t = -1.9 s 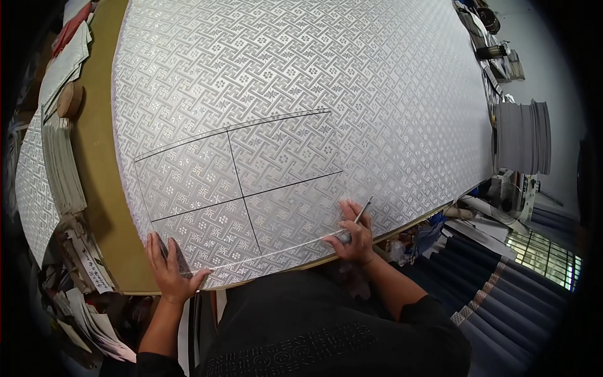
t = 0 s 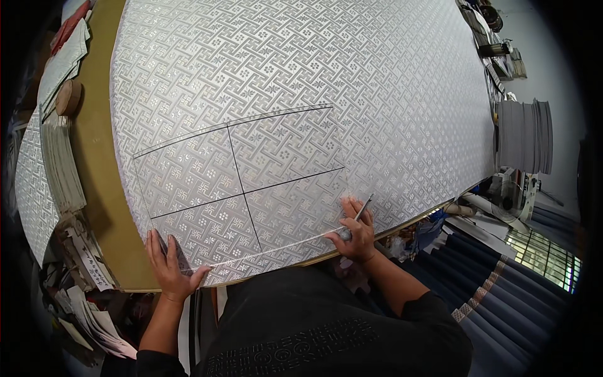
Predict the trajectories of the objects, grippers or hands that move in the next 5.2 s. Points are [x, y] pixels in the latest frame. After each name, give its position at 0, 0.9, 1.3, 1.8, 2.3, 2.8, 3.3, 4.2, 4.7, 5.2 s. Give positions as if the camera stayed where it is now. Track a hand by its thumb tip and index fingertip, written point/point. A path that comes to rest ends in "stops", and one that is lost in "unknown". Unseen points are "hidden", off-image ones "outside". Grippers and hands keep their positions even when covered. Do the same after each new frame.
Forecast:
gray-handled utility knife: [358, 216] [365, 210] [360, 206] [355, 200] [347, 202] [374, 224] [369, 226] [371, 221] [363, 224] [349, 113]
right hand: [326, 233]/[344, 222] [335, 223]/[352, 210] [331, 219]/[347, 207] [326, 218]/[342, 195] [320, 225]/[336, 212] [361, 226]/[367, 216] [364, 225]/[367, 220] [367, 219]/[369, 216] [356, 214]/[363, 212] [340, 111]/[347, 109]

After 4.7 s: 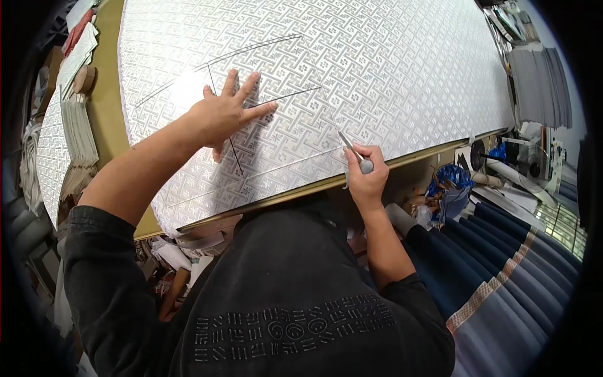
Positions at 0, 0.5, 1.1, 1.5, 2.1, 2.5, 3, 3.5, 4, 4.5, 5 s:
gray-handled utility knife: [355, 153] [325, 45] [322, 23] [242, 38] [206, 54] [151, 82] [134, 82] [151, 175] [193, 68] [376, 151] [364, 136]
left hand: [216, 157]/[273, 103] [219, 159]/[278, 105] [217, 162]/[274, 110] [215, 162]/[269, 109] [227, 136]/[240, 91] [240, 109]/[246, 92] [237, 118]/[248, 88] [251, 116]/[253, 84] [241, 84]/[211, 75] [217, 149]/[229, 83] [221, 152]/[218, 85]
right hand: [346, 142]/[354, 140] [315, 44]/[322, 42] [319, 27]/[317, 23] [247, 44]/[244, 39] [204, 63]/[203, 57] [151, 92]/[148, 87] [138, 86]/[133, 85] [158, 174]/[153, 177] [192, 80]/[191, 73] [371, 151]/[371, 143] [358, 142]/[357, 135]

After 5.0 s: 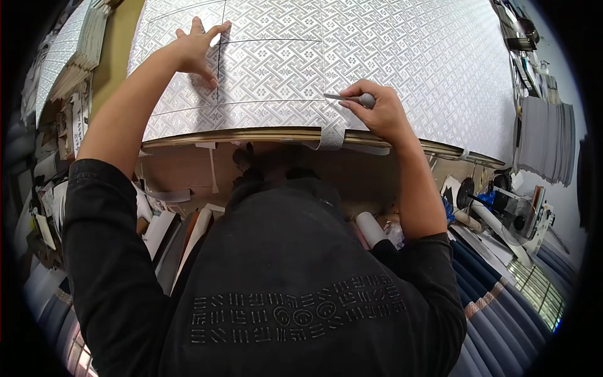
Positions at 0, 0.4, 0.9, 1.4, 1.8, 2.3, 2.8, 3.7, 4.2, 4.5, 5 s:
clear rectangular template with black cross lines: [220, 42] [220, 42] [220, 42] [220, 42] [220, 42] [220, 42] [220, 42] [422, 73] [425, 68] [425, 66] [421, 59]
gray-handled utility knife: [352, 98] [347, 96] [336, 100] [256, 108] [268, 120] [284, 138] [366, 120] [444, 90] [394, 89] stops
rectangular piece of silver patterned fabric: hidden hidden hidden hidden hidden hidden hidden [221, 77] [222, 62] [225, 57] [165, 77]
left hand: [208, 85]/[229, 25] [205, 85]/[228, 25] [202, 87]/[224, 27] [213, 90]/[228, 23] [227, 88]/[238, 18] [222, 92]/[235, 25] [211, 94]/[224, 27] [184, 82]/[159, 75] [158, 80]/[141, 84] [142, 77]/[143, 85] [100, 108]/[94, 113]
right hand: [344, 102]/[345, 96] [340, 102]/[338, 94] [324, 105]/[322, 99] [250, 110]/[247, 104] [155, 120]/[154, 114] [273, 143]/[269, 136] [355, 124]/[358, 118] [430, 93]/[436, 84] [378, 93]/[385, 83] [371, 93]/[380, 83] [373, 90]/[380, 80]

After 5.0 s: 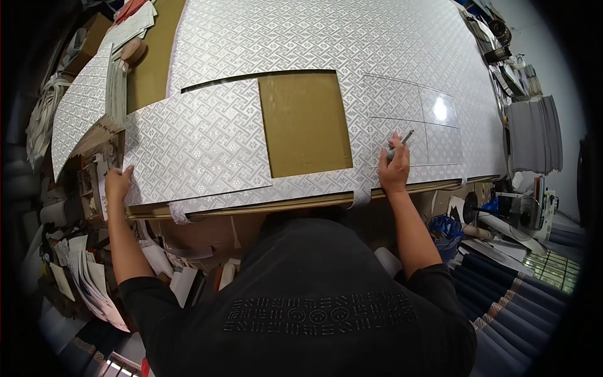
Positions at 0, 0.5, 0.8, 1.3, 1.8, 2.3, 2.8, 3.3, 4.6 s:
clear rectangular template with black cross lines: [424, 122] [428, 124] [415, 122] [397, 119] [412, 122] [397, 121] [409, 122] [401, 121] [409, 128]
gray-handled utility knife: [400, 144] [397, 145] [433, 151] [456, 152] [461, 155] [456, 153] [456, 154] [458, 154] [460, 162]
left hand: [128, 170]/[120, 174] [318, 161]/[309, 132] [361, 166]/[357, 134] [357, 171]/[350, 139] [361, 171]/[357, 141] [353, 169]/[351, 140] unknown
right hand: [386, 150]/[391, 140] [382, 151]/[388, 143] [420, 156]/[427, 149] [439, 165]/[450, 152] [441, 165]/[453, 153] [439, 165]/[450, 153] [439, 166]/[450, 154] [441, 164]/[452, 153] [442, 173]/[452, 161]

